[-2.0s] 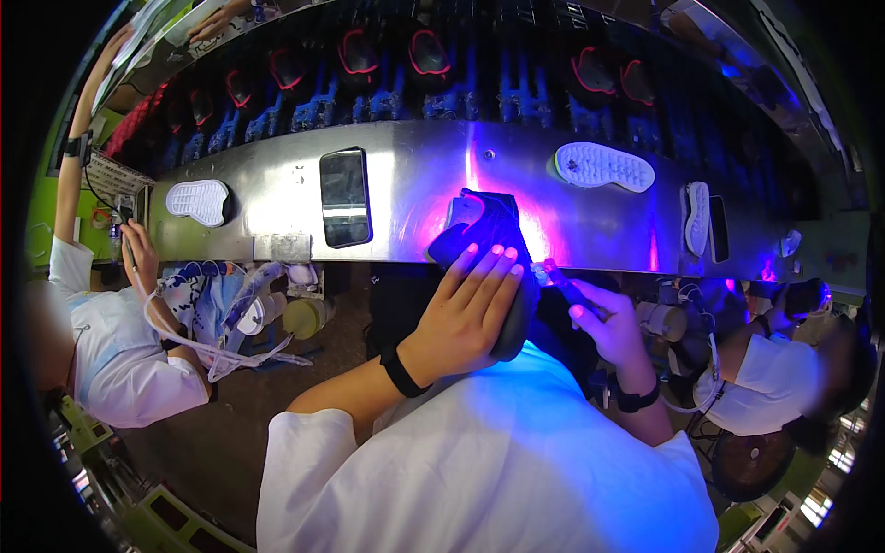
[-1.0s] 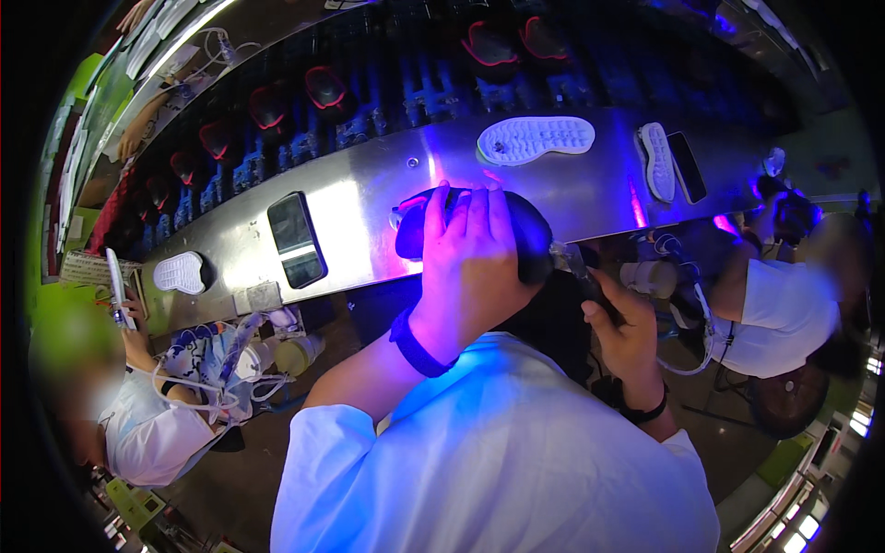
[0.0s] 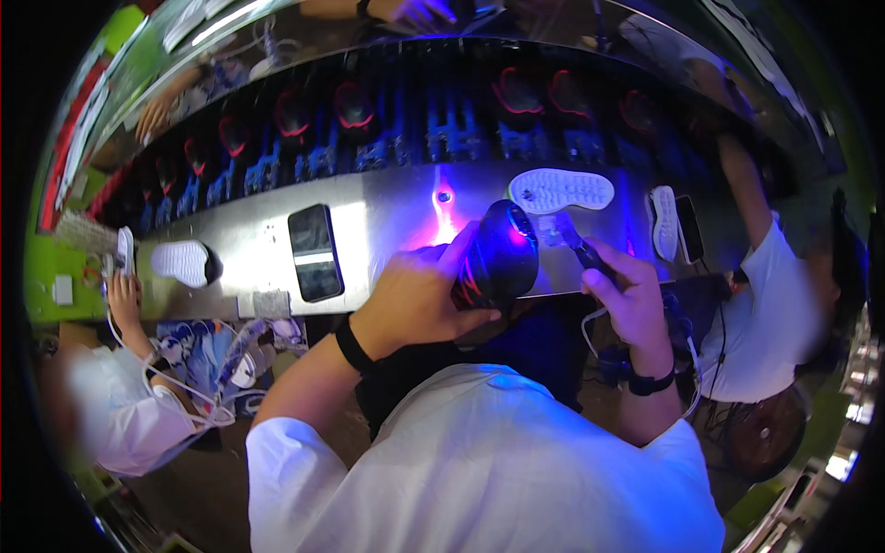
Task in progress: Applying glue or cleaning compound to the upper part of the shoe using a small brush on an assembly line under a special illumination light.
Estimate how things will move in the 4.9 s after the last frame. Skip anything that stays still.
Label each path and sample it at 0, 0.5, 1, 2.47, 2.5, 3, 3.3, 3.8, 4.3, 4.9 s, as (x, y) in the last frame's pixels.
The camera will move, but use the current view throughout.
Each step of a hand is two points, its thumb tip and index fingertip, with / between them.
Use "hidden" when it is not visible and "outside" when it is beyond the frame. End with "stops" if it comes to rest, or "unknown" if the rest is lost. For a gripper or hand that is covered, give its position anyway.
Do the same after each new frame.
black shoe upper with red trim: (498, 259) (539, 311) (523, 314) (502, 305) (500, 305) (487, 286) (499, 318) (528, 274) (558, 297) (529, 275)
small glue brush with hose: (582, 250) (603, 280) (574, 326) (609, 305) (610, 303) (572, 282) (581, 310) (580, 294) (621, 267) (591, 302)
left hand: (487, 315)/(478, 219) (552, 354)/(550, 280) (527, 290)/(529, 274) (458, 265)/(503, 284) (456, 269)/(506, 287) (441, 283)/(497, 317) (467, 271)/(510, 287) (539, 291)/(531, 229) (567, 322)/(559, 237) (541, 321)/(533, 266)
right hand: (583, 274)/(581, 240) (604, 306)/(600, 266) (575, 353)/(571, 322) (624, 329)/(620, 294) (624, 326)/(618, 292) (575, 299)/(570, 267) (569, 314)/(572, 285) (584, 311)/(585, 282) (619, 294)/(624, 261) (592, 319)/(595, 289)

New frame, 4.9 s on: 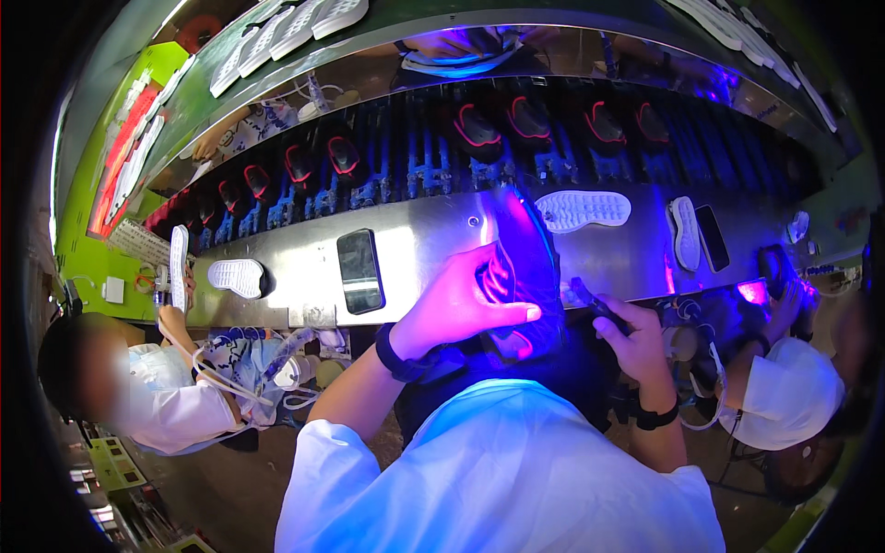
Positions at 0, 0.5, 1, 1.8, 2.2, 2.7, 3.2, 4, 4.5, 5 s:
black shoe upper with red trim: (523, 276) (498, 283) (541, 282) hidden hidden hidden hidden hidden hidden hidden
black shoe upper with red trim: (530, 119) (530, 119) (530, 119) (530, 119) (530, 119) (530, 119) (521, 152) (499, 318) (500, 320) (509, 320)
small glue brush with hose: (595, 304) (604, 314) (614, 318) (638, 272) (619, 269) (641, 270) (634, 280) (562, 278) (563, 323) (581, 335)
left hand: (534, 316)/(529, 270) (473, 291)/(497, 264) (516, 284)/(550, 263) (416, 106)/(405, 109) (465, 102)/(448, 96) (484, 87)/(473, 76) (478, 136)/(489, 142) (519, 360)/(514, 321) (508, 364)/(516, 332) (515, 358)/(524, 325)
right hand: (598, 320)/(598, 292) (609, 338)/(610, 298) (625, 344)/(623, 307) (636, 302)/(643, 271) (619, 292)/(623, 261) (643, 293)/(653, 264) (633, 300)/(639, 285) (568, 295)/(566, 279) (568, 335)/(565, 316) (581, 350)/(577, 330)

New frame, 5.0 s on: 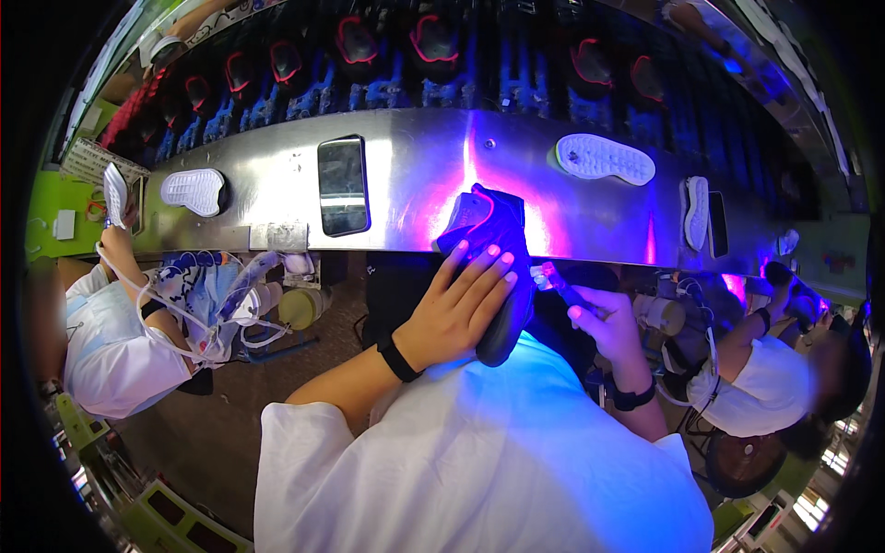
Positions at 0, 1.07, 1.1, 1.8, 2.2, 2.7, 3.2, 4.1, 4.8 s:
black shoe upper with red trim: (495, 265) (562, 245) (563, 241) (572, 179) (552, 199) (593, 249) (573, 259) (573, 233) (573, 225)
small glue brush with hose: (567, 292) (624, 314) (627, 311) (646, 217) (631, 201) (656, 231) (619, 288) (649, 296) (671, 227)
left hand: (491, 311)/(509, 272) (592, 266)/(589, 207) (595, 263)/(591, 202) (556, 210)/(578, 120) (542, 261)/(543, 157) (599, 307)/(613, 206) (590, 262)/(582, 220) (589, 211)/(577, 202) (553, 180)/(576, 199)
right hand: (567, 310)/(562, 286) (618, 334)/(620, 307) (620, 331)/(625, 304) (642, 235)/(649, 207) (636, 226)/(629, 202) (661, 258)/(659, 223) (624, 303)/(620, 276) (652, 318)/(653, 294) (686, 254)/(685, 220)

